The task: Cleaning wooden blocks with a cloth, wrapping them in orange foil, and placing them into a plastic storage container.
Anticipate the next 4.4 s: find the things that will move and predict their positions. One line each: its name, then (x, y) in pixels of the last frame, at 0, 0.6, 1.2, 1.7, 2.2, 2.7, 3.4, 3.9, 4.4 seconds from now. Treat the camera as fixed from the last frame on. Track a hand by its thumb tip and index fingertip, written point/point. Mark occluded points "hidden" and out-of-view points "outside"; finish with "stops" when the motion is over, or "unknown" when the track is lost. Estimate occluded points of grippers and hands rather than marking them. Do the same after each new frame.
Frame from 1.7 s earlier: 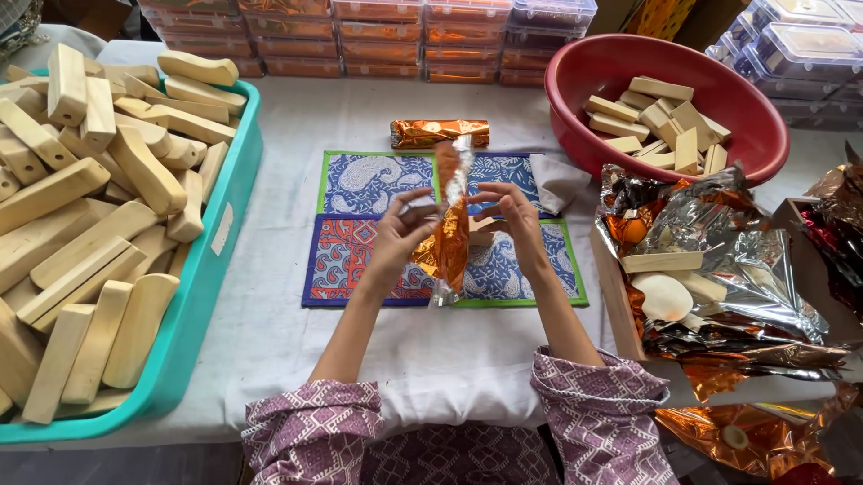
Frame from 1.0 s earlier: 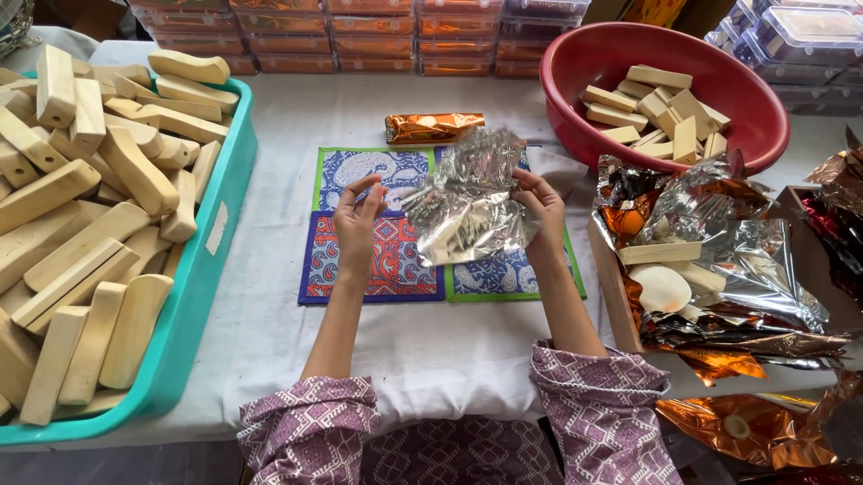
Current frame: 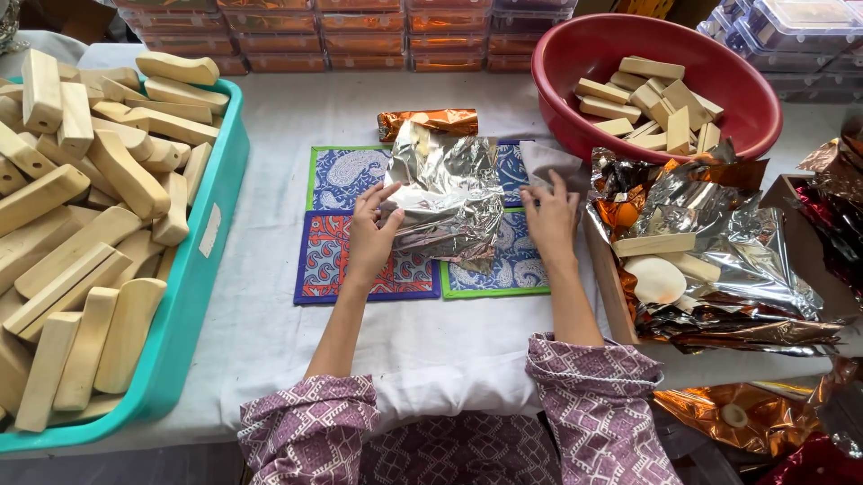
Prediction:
small stack of wooden blocks: hidden hidden hidden (518, 191) (479, 177) (452, 225) stops
left hand: (402, 210)/(399, 182) (407, 219)/(394, 186) (397, 220)/(380, 190) (409, 241)/(407, 225) (425, 243)/(413, 212) (431, 245)/(427, 195) (441, 254)/(427, 209) (441, 245)/(422, 213) (435, 245)/(425, 211)
right hand: (522, 195)/(525, 188) (523, 199)/(548, 175) (481, 234)/(472, 205) (527, 215)/(536, 183) (490, 199)/(501, 163) (473, 239)/(464, 207) (469, 248)/(465, 209) (469, 225)/(468, 213) (469, 250)/(464, 211)

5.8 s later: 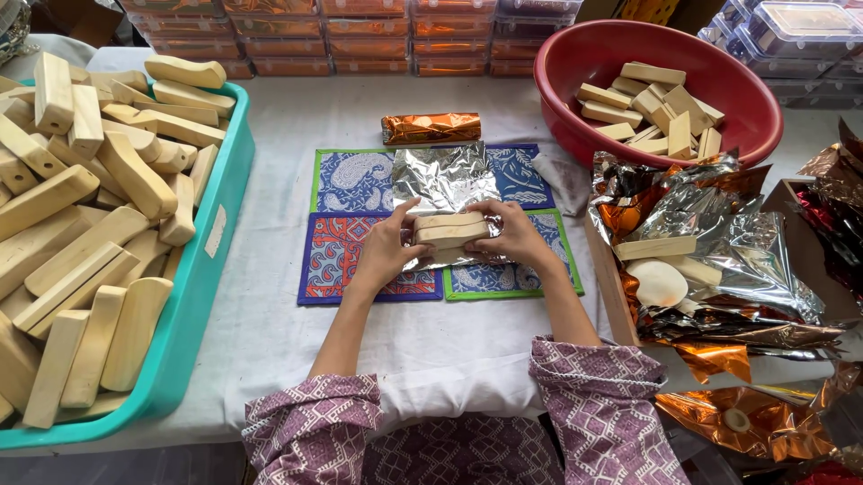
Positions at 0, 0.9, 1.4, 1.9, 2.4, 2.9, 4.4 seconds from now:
orange and silver foil sheet: (446, 197) (444, 192) (442, 188) (443, 185) (445, 195) (447, 216) (453, 217)
left hand: (433, 252)/(420, 200) (460, 275)/(446, 263) (455, 255)/(444, 247) (435, 245)/(430, 215) (429, 234)/(427, 215) (425, 223)/(417, 227) (458, 256)/(454, 229)
right hand: (469, 251)/(467, 210) (471, 248)/(466, 210) (468, 258)/(462, 207) (474, 240)/(462, 206) (470, 233)/(467, 212) (472, 224)/(476, 228) (484, 204)/(486, 204)

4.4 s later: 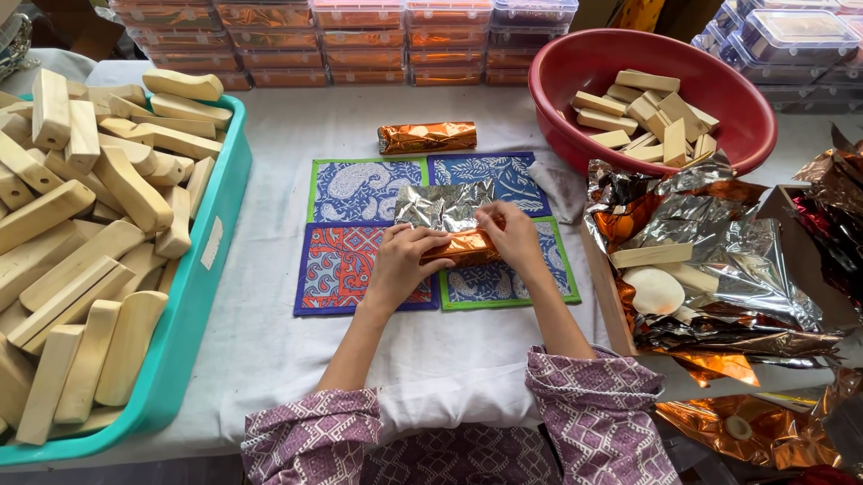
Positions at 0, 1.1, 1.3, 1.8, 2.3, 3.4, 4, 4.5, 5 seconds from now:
orange and silver foil sheet: (448, 226) (448, 231) (449, 234) (448, 234) (443, 238) (445, 236) (451, 236) (450, 244) (459, 245)
left hand: (452, 266)/(448, 239) (444, 270)/(449, 228) (447, 271)/(444, 232) (448, 273)/(441, 222) (426, 243)/(419, 207) (417, 223)/(386, 197) (422, 233)/(405, 202) (420, 233)/(416, 223) (448, 265)/(445, 244)
right hand: (479, 214)/(481, 213) (462, 268)/(459, 227) (465, 269)/(458, 234) (466, 272)/(460, 235) (468, 271)/(464, 235) (466, 270)/(463, 233) (472, 236)/(507, 179) (476, 238)/(471, 225) (493, 241)/(475, 231)

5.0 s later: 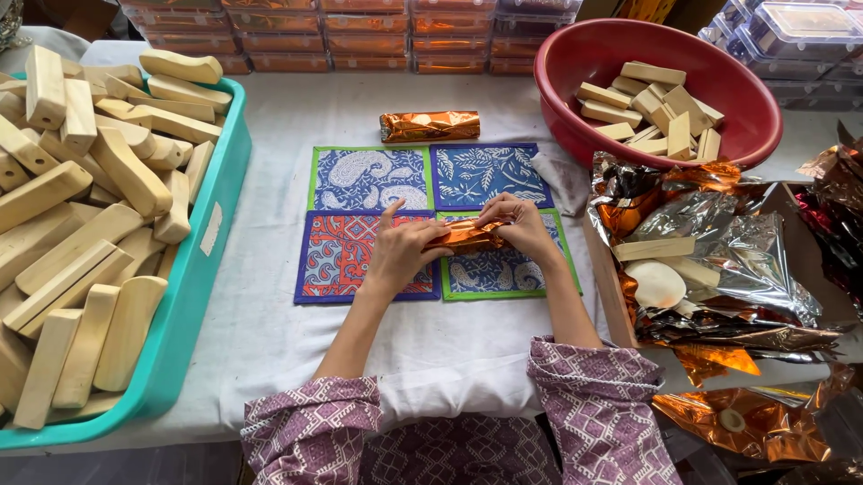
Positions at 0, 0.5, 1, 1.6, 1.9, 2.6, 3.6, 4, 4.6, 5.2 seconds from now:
orange and silver foil sheet: (461, 236) (459, 235) (460, 235) (461, 233) (462, 232) (456, 234) (455, 229) (451, 210) (433, 134) (434, 142)
left hand: (450, 255)/(447, 234) (443, 237)/(442, 224) (450, 260)/(443, 223) (444, 256)/(438, 223) (445, 257)/(438, 223) (443, 257)/(439, 223) (438, 241)/(433, 216) (434, 228)/(428, 202) (425, 148)/(418, 126) (424, 149)/(415, 135)
right hand: (495, 232)/(478, 222) (473, 240)/(469, 221) (474, 225)/(470, 218) (493, 207)/(505, 172) (488, 205)/(495, 180) (461, 247)/(460, 218) (465, 232)/(466, 214) (461, 214)/(461, 194) (446, 139)/(449, 118) (449, 146)/(451, 124)

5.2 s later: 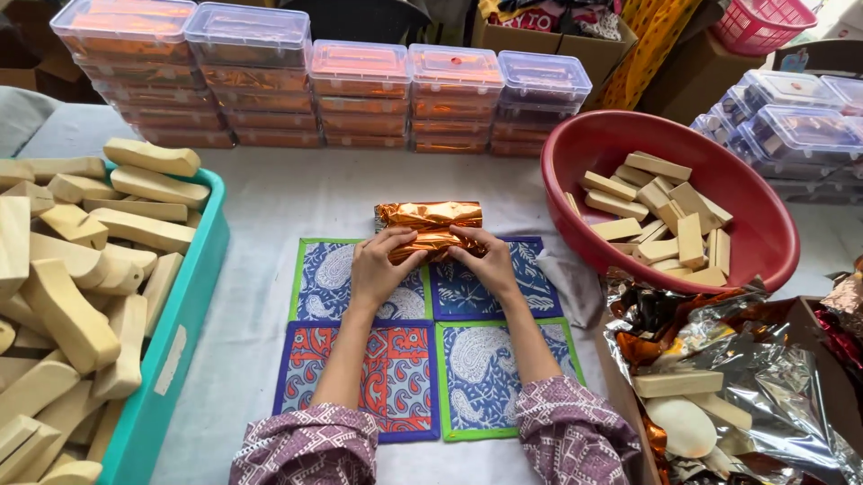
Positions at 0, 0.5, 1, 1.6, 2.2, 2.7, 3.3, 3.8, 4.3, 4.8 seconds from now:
left hand: (423, 254)/(414, 236) (417, 242)/(405, 230) (412, 239)/(407, 226) (429, 262)/(389, 212) (429, 262)/(388, 206) (419, 252)/(391, 209) (438, 262)/(434, 235) (438, 264)/(434, 236) (432, 244)/(415, 222) (491, 274)/(492, 273)
right hand: (451, 249)/(453, 225) (465, 235)/(466, 223) (469, 233)/(471, 219) (461, 258)/(484, 209) (459, 258)/(482, 208) (496, 235)/(502, 211) (505, 230)/(510, 216) (498, 226)/(511, 209) (488, 230)/(489, 216) (736, 389)/(750, 392)

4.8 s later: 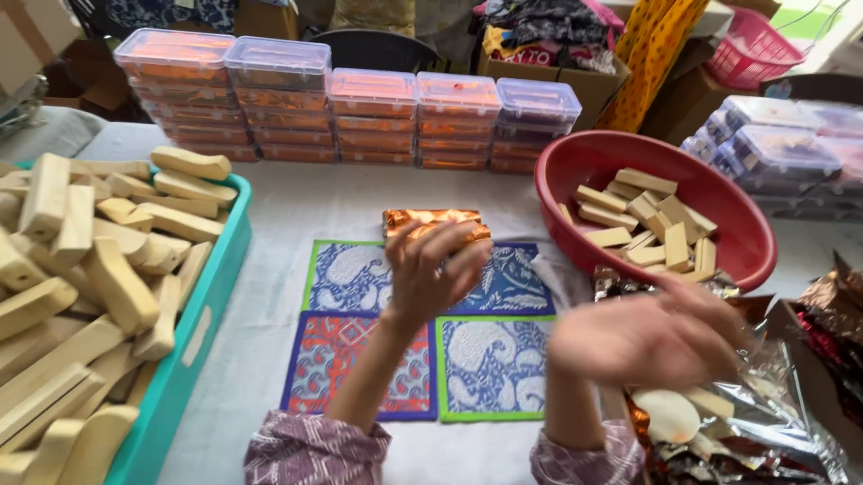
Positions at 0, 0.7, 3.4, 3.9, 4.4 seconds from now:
clear plastic container with lid: hidden hidden hidden (533, 351) (432, 324)
left hand: (483, 248)/(483, 244) (455, 352)/(438, 307) (458, 343)/(446, 306) (391, 342)/(385, 295) (393, 306)/(370, 288)
right hand: (674, 317)/(686, 320) (480, 345)/(481, 349) unknown

